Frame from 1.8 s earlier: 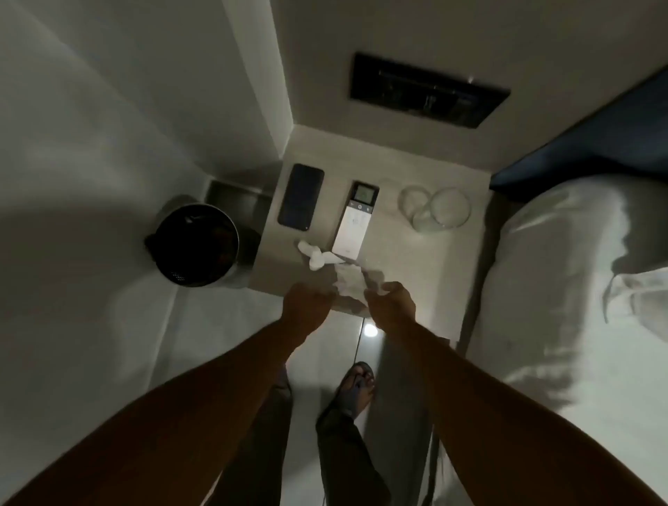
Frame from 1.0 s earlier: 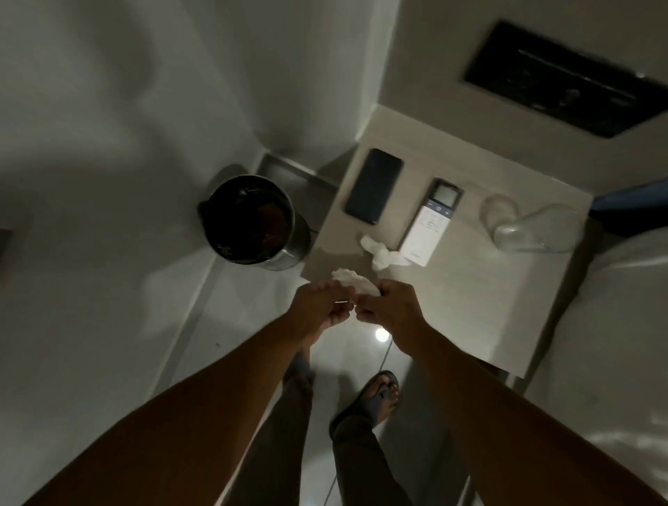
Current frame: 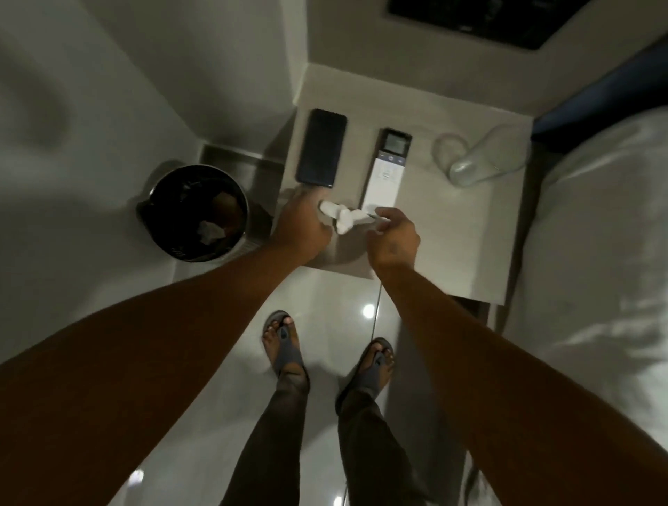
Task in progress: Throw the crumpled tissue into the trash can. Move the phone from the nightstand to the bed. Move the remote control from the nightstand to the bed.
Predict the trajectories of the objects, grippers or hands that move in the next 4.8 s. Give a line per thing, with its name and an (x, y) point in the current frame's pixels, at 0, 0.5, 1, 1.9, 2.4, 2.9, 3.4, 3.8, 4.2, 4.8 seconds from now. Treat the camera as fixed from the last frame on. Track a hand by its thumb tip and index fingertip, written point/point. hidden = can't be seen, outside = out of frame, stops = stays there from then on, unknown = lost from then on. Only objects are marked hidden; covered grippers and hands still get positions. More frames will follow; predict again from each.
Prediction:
twisted white tissue: (345, 217) (327, 224) (211, 219) hidden hidden hidden hidden hidden hidden hidden
black phone: (322, 148) (322, 148) (322, 148) (334, 158) (541, 222) outside outside stops
white remote control: (386, 173) (386, 173) (386, 173) (386, 173) (386, 173) (386, 173) (386, 173) (386, 173) (389, 174) (438, 234)
left hand: (325, 223)/(326, 195) (313, 213)/(315, 218) (199, 229)/(197, 218) (325, 168)/(317, 155) (515, 228)/(516, 206) outside outside (390, 196)/(389, 186) (377, 187)/(371, 176) (409, 251)/(413, 232)
right hand: (374, 228)/(376, 213) (328, 220)/(324, 219) (219, 212)/(209, 203) (351, 165)/(363, 168) (550, 248)/(558, 256) outside outside (432, 195)/(430, 193) (402, 191)/(401, 188) (444, 259)/(444, 251)

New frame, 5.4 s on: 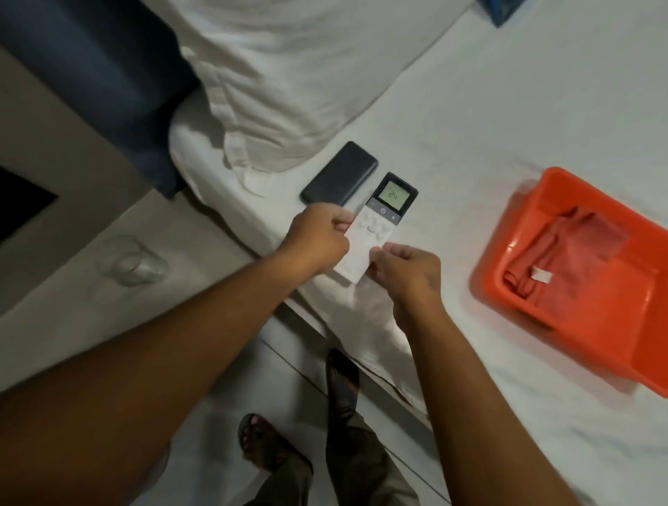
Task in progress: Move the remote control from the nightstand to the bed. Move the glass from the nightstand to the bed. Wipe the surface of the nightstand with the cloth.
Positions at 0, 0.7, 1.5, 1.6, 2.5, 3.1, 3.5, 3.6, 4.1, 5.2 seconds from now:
white remote control: (375, 226) (403, 210) hidden hidden (414, 193) stops
clear drinking glass: (134, 263) (134, 263) (134, 263) (132, 260) (244, 179) (458, 239) (457, 263) hidden hidden hidden
red cloth: (564, 261) (564, 261) (564, 261) (564, 261) (564, 261) (564, 261) (564, 261) (564, 261) (570, 256) (222, 285)
left hand: (336, 243)/(353, 221) (364, 228)/(367, 221) (133, 295)/(116, 279) (131, 284)/(116, 267) (253, 208)/(246, 161) (463, 223)/(447, 225) (541, 220)/(534, 214) (591, 227)/(580, 220) (606, 224)/(589, 196) (157, 296)/(136, 292)
right hand: (372, 255)/(367, 256) (397, 230)/(408, 222) (156, 283)/(158, 247) (146, 276)/(148, 244) (247, 205)/(277, 164) (456, 227)/(461, 241) (541, 257)/(553, 254) (566, 280)/(574, 284) (562, 259)/(569, 256) (229, 306)/(224, 273)

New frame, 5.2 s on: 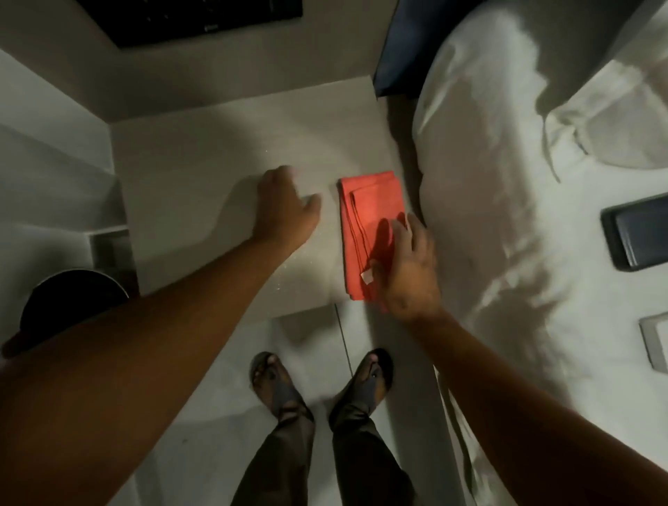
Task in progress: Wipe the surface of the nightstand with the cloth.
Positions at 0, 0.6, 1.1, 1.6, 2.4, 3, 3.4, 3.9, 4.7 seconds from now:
red cloth: (373, 232) (293, 185) (301, 155) (336, 229) (274, 196) (249, 279) (197, 275) (173, 174) (299, 241)
left hand: (314, 201)/(294, 180) (229, 242)/(215, 208) (229, 241)/(214, 206) (227, 241)/(214, 207) (292, 196)/(274, 162) (285, 284)/(275, 249) (231, 264)/(212, 233) (212, 171)/(188, 140) (426, 253)/(400, 206)
right hand: (375, 264)/(393, 224) (262, 180)/(277, 146) (264, 156)/(276, 123) (308, 220)/(322, 189) (312, 182)/(317, 151) (315, 179)/(318, 149) (315, 179)/(318, 147) (314, 180)/(317, 149) (480, 158)/(479, 148)

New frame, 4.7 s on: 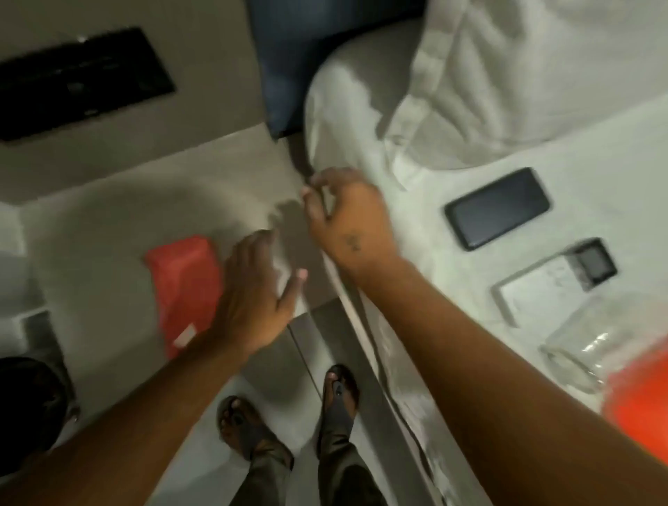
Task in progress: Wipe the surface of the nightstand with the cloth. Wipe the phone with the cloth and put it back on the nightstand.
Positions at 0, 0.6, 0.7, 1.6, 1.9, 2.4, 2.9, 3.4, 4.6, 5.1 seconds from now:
black phone: (498, 208) (513, 199) (507, 197) (112, 321) (135, 309) (139, 255) (163, 284) (189, 321) (108, 268) (107, 268)
red cloth: (188, 292) (188, 292) (188, 292) (188, 301) (152, 326) (144, 285) (170, 282) (158, 277) (182, 318) (186, 307)
left hand: (313, 268)/(287, 232) (500, 236)/(478, 189) (493, 238)/(470, 189) (73, 310)/(133, 297) (118, 297)/(162, 287) (129, 278)/(177, 271) (141, 271)/(184, 260) (155, 280)/(196, 272) (131, 279)/(102, 274) (123, 266)/(94, 293)
right hand: (324, 184)/(329, 175) (531, 181)/(519, 181) (520, 179)/(513, 180) (172, 302)/(174, 270) (144, 308)/(141, 283) (136, 302)/(140, 272) (152, 244)/(162, 220) (136, 265)/(131, 241) (188, 268)/(203, 268) (198, 258)/(214, 258)

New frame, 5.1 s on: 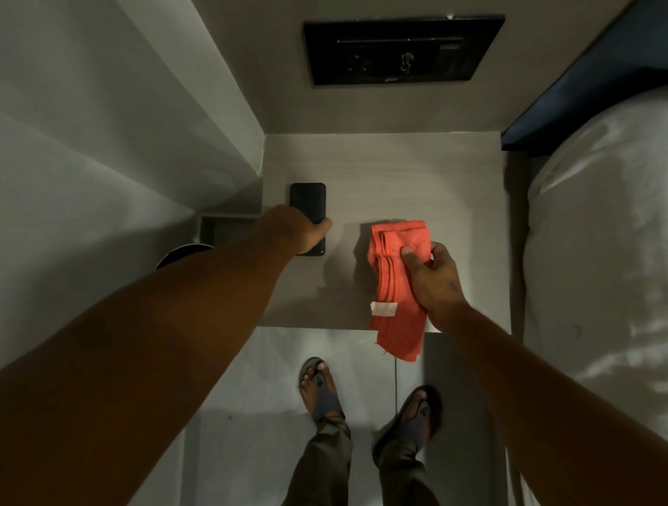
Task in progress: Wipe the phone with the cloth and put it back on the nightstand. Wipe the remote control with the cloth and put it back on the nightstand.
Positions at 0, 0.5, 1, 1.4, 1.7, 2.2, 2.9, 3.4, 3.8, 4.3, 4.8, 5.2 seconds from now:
black phone: (308, 212) (307, 198) (305, 221) stops
white remote control: hidden hidden outside outside outside (621, 349) (337, 295) (389, 333) (400, 338) (412, 344) (368, 238) (366, 214)
red cloth: (399, 286) (399, 285) (418, 273) (418, 273) (418, 273) (418, 273) (381, 286) (386, 265) (403, 274) (424, 285) (420, 307) (436, 302)
left hand: (330, 218)/(296, 230) (349, 224)/(315, 204) (462, 264)/(460, 243) outside outside outside (316, 267)/(352, 287) (378, 284)/(390, 287) unknown
right hand: (408, 242)/(416, 247) (408, 252)/(415, 249) (501, 249)/(519, 235) outside outside outside/(666, 286) (374, 266)/(378, 248) (379, 209)/(377, 190) unknown

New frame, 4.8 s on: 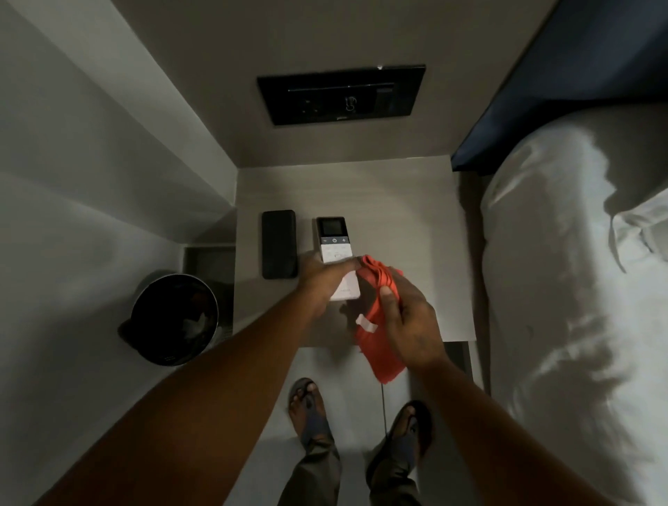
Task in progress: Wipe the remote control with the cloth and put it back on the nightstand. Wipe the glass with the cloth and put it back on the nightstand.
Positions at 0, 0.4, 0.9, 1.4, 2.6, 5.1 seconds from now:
white remote control: (337, 258) (336, 236) (344, 223) (337, 241) stops
clear drinking glass: hidden hidden hidden hidden (338, 260) (395, 223)
red cloth: (379, 318) (397, 313) (408, 311) (500, 339) (392, 308) (439, 303)
left hand: (364, 262)/(351, 259) (357, 253)/(329, 255) (385, 255)/(351, 237) outside (319, 234)/(349, 250) (421, 251)/(400, 239)
right hand: (386, 284)/(378, 268) (394, 282)/(399, 262) (433, 270)/(444, 247) outside (378, 296)/(397, 277) (449, 256)/(426, 280)

